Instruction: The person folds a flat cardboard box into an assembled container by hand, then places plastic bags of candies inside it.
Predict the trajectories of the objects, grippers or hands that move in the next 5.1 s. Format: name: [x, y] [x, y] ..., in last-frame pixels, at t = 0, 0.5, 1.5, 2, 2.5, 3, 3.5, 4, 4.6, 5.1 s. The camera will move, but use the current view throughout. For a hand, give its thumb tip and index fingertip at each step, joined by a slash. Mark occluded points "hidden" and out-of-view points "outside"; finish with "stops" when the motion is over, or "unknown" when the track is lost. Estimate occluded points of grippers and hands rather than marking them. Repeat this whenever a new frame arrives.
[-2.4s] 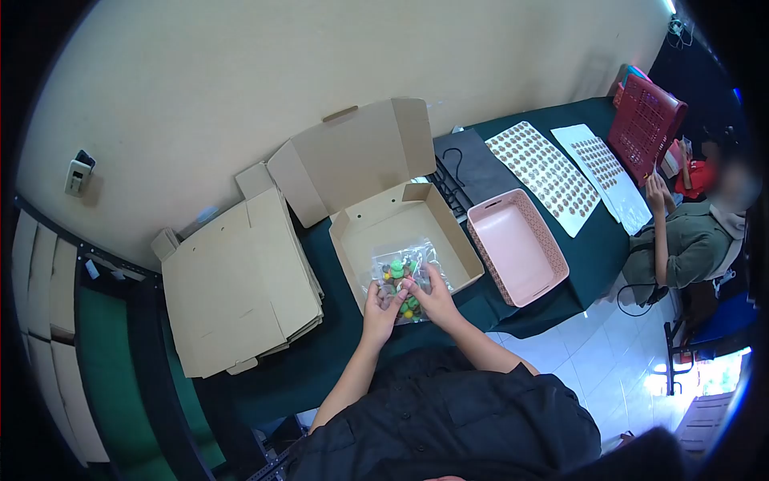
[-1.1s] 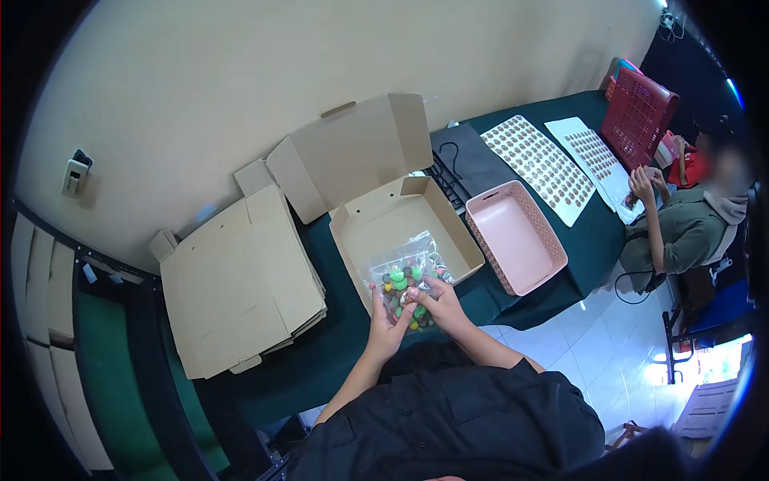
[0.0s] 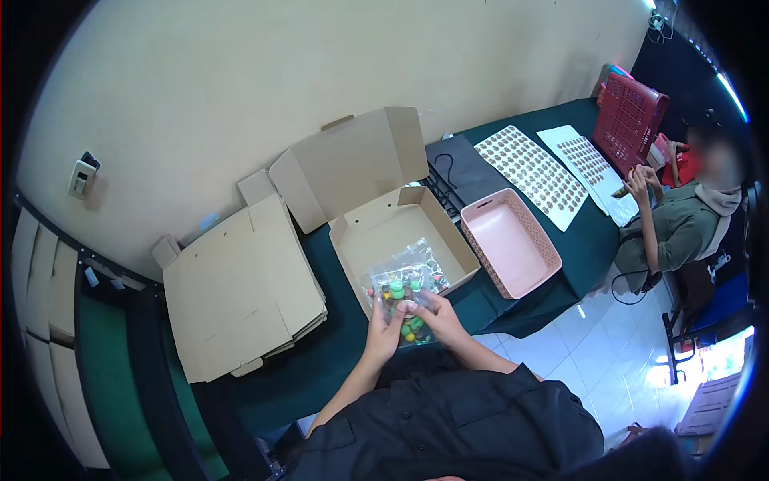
clear bag of colorful candies: [405, 305] [402, 301] [394, 327] [387, 298] [389, 315] [387, 315] [436, 244] [438, 260] stops
left hand: [403, 304]/[394, 287] [400, 305]/[390, 287] [377, 303]/[387, 289] [402, 312]/[391, 285] [371, 302]/[385, 297] [349, 297]/[374, 291] [393, 302]/[394, 293] [408, 315]/[404, 309] stops
right hand: [412, 306]/[406, 296] [414, 300]/[405, 291] [408, 301]/[391, 302] [394, 305]/[394, 280] [396, 299]/[393, 299] [398, 308]/[383, 315] [451, 242]/[455, 239] [453, 260]/[455, 245] [434, 270]/[439, 256] [409, 288]/[405, 274]

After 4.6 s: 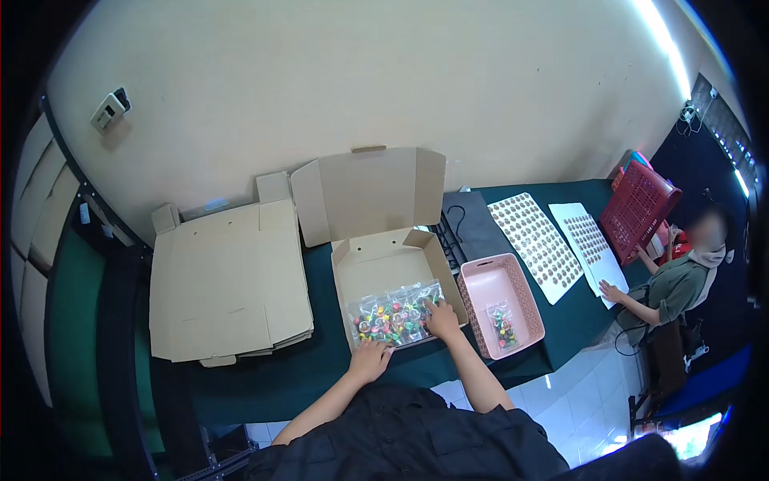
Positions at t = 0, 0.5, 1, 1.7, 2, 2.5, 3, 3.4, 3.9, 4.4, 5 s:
clear bag of colorful candies: [502, 326] [502, 326] [502, 326] [507, 296] [399, 332] [394, 334] [396, 338] [395, 337] [391, 341] [401, 336] [390, 356]
left hand: [391, 351]/[388, 346] [391, 352]/[387, 348] [391, 351]/[386, 344] [395, 350]/[389, 342] [398, 327]/[398, 322] [385, 328]/[387, 321] [403, 345]/[393, 322] [403, 349]/[396, 325] [377, 331]/[381, 320] [404, 356]/[395, 324] [376, 339]/[387, 328]
right hand: [425, 315]/[431, 302] [396, 326]/[396, 312] [437, 295]/[436, 284] [504, 301]/[508, 293] [406, 329]/[402, 321] [398, 332]/[392, 328] [401, 326]/[394, 327] [398, 332]/[394, 330] [401, 333]/[391, 327] [411, 320]/[413, 309] [407, 337]/[393, 339]

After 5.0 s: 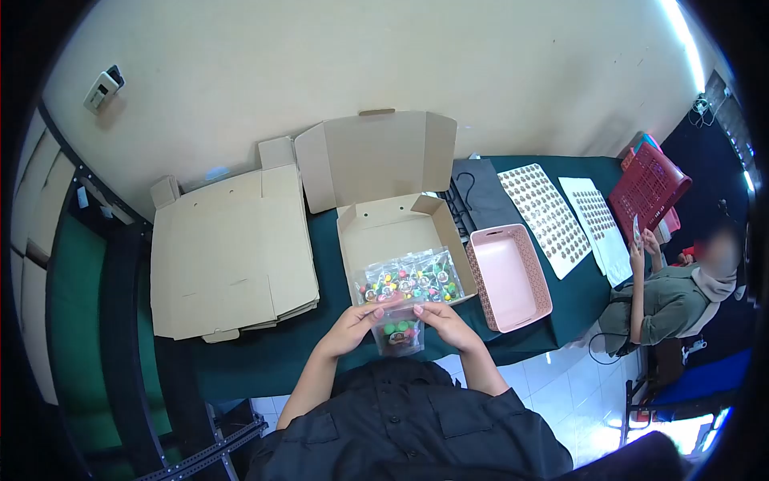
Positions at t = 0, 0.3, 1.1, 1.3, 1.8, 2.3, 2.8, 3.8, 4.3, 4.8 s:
clear bag of colorful candies: [399, 329] [393, 299] [391, 314] [396, 311] [393, 302] [382, 322] [378, 298] [382, 319] [397, 291] [370, 292]
left hand: [384, 312]/[396, 299] [387, 308]/[383, 280] [377, 307]/[388, 304] [379, 307]/[389, 300] [395, 312]/[388, 294] [369, 305]/[371, 301] [376, 309]/[375, 300] [370, 305]/[375, 308] [376, 312]/[376, 299] [375, 296]/[365, 273]
right hand: [417, 309]/[401, 311] [414, 304]/[409, 279] [406, 301]/[390, 298] [417, 293]/[400, 288] [391, 301]/[402, 278] [399, 297]/[385, 298] [380, 303]/[373, 298] [393, 306]/[385, 310] [430, 280]/[424, 275] [392, 314]/[383, 304]

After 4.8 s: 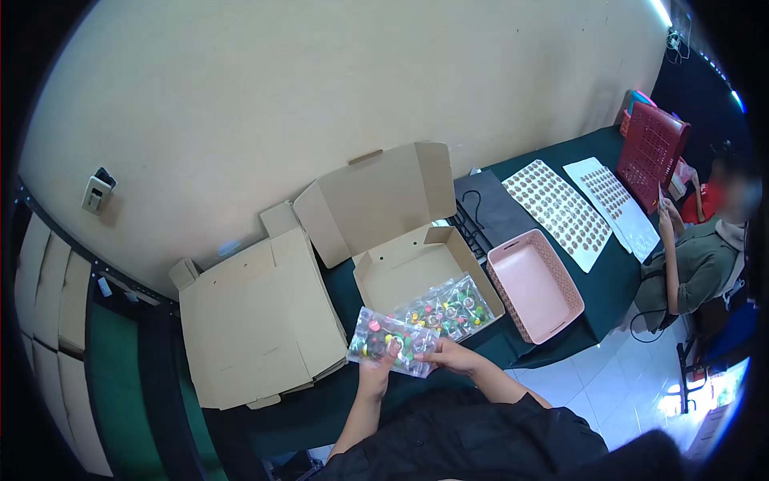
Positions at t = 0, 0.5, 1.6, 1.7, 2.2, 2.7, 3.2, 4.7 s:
clear bag of colorful candies: [393, 343] [416, 331] [393, 288] [394, 289] [395, 289] [394, 287] [400, 298] [400, 298]
left hand: [397, 347]/[385, 326] [415, 354]/[397, 325] [411, 369]/[398, 347] [412, 369]/[399, 348] [413, 369]/[398, 348] [410, 366]/[403, 348] [410, 365]/[405, 349] [430, 361]/[424, 343]
right hand: [420, 357]/[411, 348] [438, 324]/[429, 325] [392, 308]/[388, 295] [394, 309]/[392, 298] [405, 309]/[403, 293] [401, 307]/[398, 293] [398, 319]/[395, 299] [463, 335]/[460, 330]

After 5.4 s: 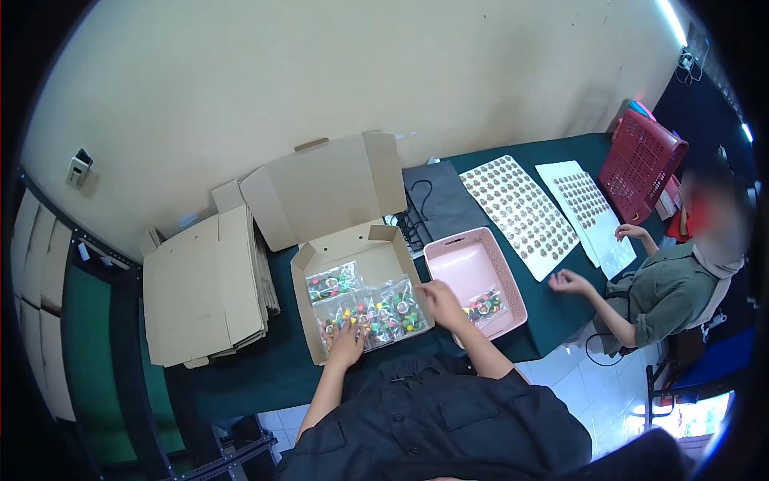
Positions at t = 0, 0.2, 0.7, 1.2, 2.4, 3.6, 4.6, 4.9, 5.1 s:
clear bag of colorful candies: [483, 307] [480, 312] [455, 273] [370, 311] [371, 316] [383, 305] [378, 322] [376, 319] [379, 313]
left hand: [365, 334]/[358, 326] [367, 336]/[359, 327] [371, 321]/[367, 307] [369, 314]/[368, 301] [363, 314]/[360, 302] [386, 322]/[374, 298] [362, 322]/[362, 296] [390, 328]/[367, 296] [386, 322]/[371, 299]
right hand: [430, 296]/[420, 287] [473, 302]/[469, 288] [452, 282]/[458, 268] [382, 317]/[378, 305] [386, 309]/[380, 308] [386, 308]/[383, 303] [391, 310]/[380, 294] [390, 309]/[376, 296] [382, 315]/[378, 296]

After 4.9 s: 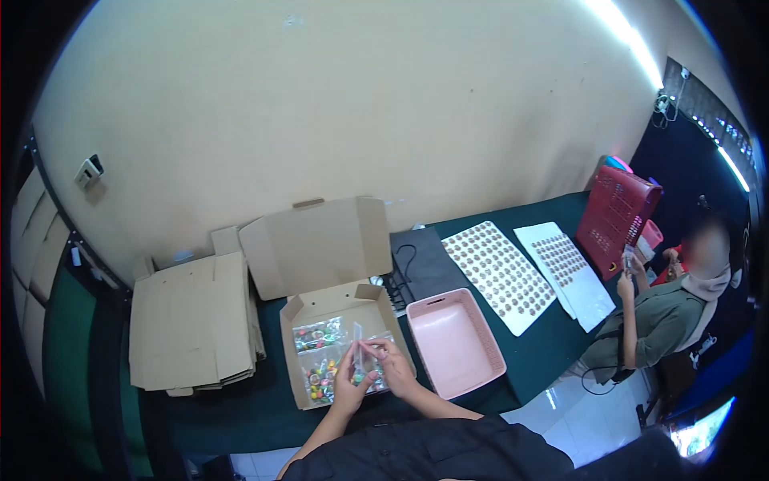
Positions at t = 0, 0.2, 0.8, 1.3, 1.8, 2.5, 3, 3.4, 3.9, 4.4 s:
clear bag of colorful candies: [364, 362] [366, 358] [373, 362] [368, 364] [372, 374] [360, 362] [371, 383] [363, 367] [364, 367] [374, 360]
left hand: [375, 374]/[355, 344] [371, 369]/[357, 348] [346, 361]/[345, 346] [370, 370]/[360, 352] [353, 366]/[353, 349] [364, 369]/[353, 350] [362, 368]/[356, 355] [342, 360]/[332, 340] [362, 367]/[360, 355] [338, 359]/[338, 342]
right hand: [376, 356]/[364, 344] [368, 362]/[365, 345] [389, 343]/[380, 346] [366, 354]/[372, 328] [379, 345]/[364, 345] [366, 355]/[359, 349] [372, 352]/[364, 357] [376, 344]/[362, 345] [363, 356]/[360, 342] [385, 334]/[372, 333]

